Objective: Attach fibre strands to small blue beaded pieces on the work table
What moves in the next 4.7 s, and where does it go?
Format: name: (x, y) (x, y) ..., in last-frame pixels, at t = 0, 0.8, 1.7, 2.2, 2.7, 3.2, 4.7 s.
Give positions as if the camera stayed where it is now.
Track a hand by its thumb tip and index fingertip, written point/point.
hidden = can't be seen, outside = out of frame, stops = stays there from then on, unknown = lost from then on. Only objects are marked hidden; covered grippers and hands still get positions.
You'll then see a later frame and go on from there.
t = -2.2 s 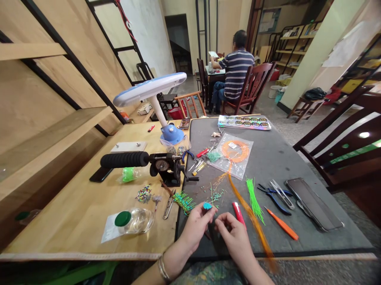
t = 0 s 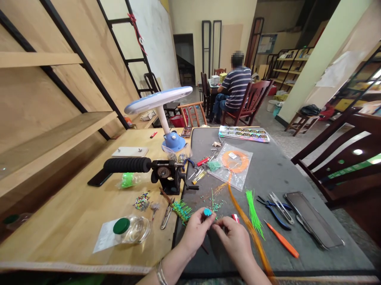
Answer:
thin green fibre strand: (212, 201) (215, 202) (216, 201) (220, 203) (224, 206) (230, 216) (230, 222)
left hand: (218, 213)/(216, 217) (218, 214)/(216, 218) (219, 212)/(218, 215) (220, 215)/(220, 217) (218, 221)/(223, 224) (219, 222)/(225, 223) (226, 224)/(227, 227)
right hand: (215, 225)/(215, 228) (220, 226)/(218, 219) (219, 222)/(217, 227) (220, 222)/(217, 226) (229, 214)/(224, 214) (235, 205)/(233, 210) (237, 225)/(233, 215)

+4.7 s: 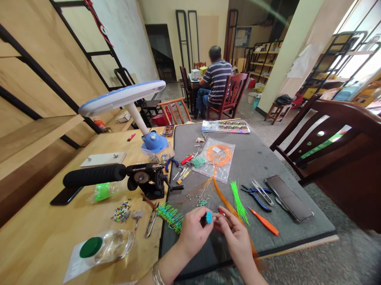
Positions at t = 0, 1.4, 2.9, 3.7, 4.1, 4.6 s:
red lighter: (223, 214) (230, 224) (233, 221) (216, 227) (216, 231) (216, 231)
right hand: (222, 218)/(219, 208) (228, 206)/(222, 228) (223, 215)/(219, 213) (218, 230)/(217, 220) (215, 215)/(212, 213) (214, 209)/(215, 215)

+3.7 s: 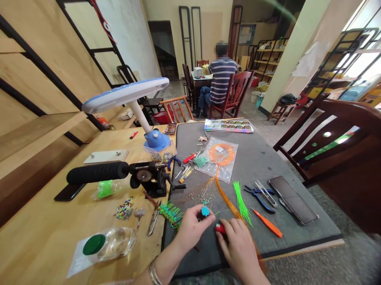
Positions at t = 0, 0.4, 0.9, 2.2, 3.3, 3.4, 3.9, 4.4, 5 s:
right hand: (220, 230)/(219, 221) (218, 215)/(215, 214) (217, 210)/(217, 215) (216, 211)/(216, 217) (214, 220)/(218, 215) (214, 219)/(218, 215) (214, 219)/(216, 212) (214, 216)/(216, 217) (213, 218)/(216, 224)

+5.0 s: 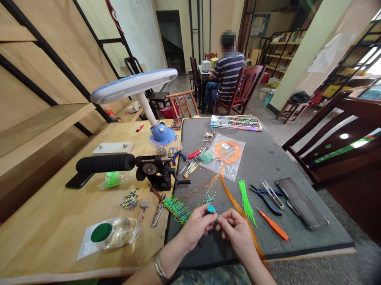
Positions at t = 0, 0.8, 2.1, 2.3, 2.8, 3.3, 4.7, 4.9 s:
thin green fibre strand: (218, 216) (217, 215) (207, 219) (207, 218) (206, 223) hidden (214, 213) (214, 214)
left hand: (219, 214)/(214, 217) (220, 214)/(214, 217) (206, 191)/(209, 201) (204, 188)/(206, 198) (204, 187)/(205, 195) (205, 194)/(209, 203) (212, 181)/(210, 183) (213, 179)/(211, 181)
right hand: (218, 216)/(220, 222) (217, 216)/(218, 215) (209, 219)/(210, 230) (209, 219)/(211, 229) (209, 216)/(209, 220) (205, 217)/(206, 225) (214, 201)/(214, 207) (214, 201)/(214, 207)

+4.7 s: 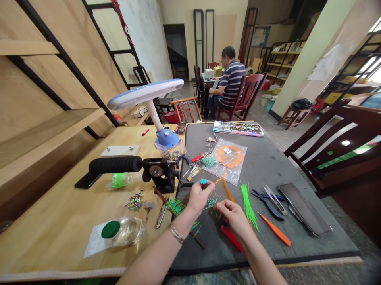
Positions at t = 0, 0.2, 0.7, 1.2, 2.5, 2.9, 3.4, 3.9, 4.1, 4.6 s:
thin green fibre strand: (216, 216) (216, 217) (215, 219) (221, 227) (221, 227) (222, 211) (218, 211) stops
left hand: (215, 184)/(213, 186) (216, 182)/(214, 184) (221, 200)/(221, 203) (217, 200)/(217, 201) (213, 199)/(215, 200) (219, 200)/(217, 201) (219, 203)/(217, 204) stops
right hand: (216, 203)/(217, 210) (216, 204)/(217, 211) (219, 204)/(217, 205) (225, 208)/(226, 215) (226, 208)/(227, 214) (223, 209)/(224, 214) (219, 208)/(221, 215) stops

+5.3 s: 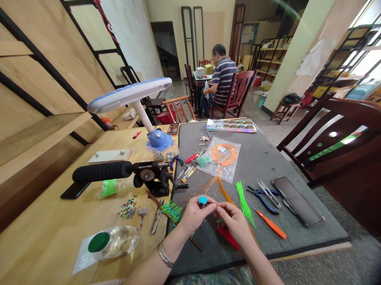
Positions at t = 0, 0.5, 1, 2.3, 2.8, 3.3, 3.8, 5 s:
thin green fibre strand: (217, 205) (219, 204) (221, 211) (220, 214) (219, 213) (219, 211) (218, 212) (218, 209)
left hand: (216, 203)/(216, 205) (217, 204)/(218, 202) (221, 212)/(221, 215) (219, 212)/(218, 211) (220, 213)/(219, 212) (218, 210)/(220, 211) (216, 207)/(215, 208) (220, 211)/(219, 205)
right hand: (216, 207)/(215, 208) (220, 205)/(221, 210) (225, 204)/(225, 209) (222, 216)/(222, 220) (222, 216)/(222, 220) (218, 212)/(222, 219) (219, 213)/(222, 217) (221, 210)/(222, 216)

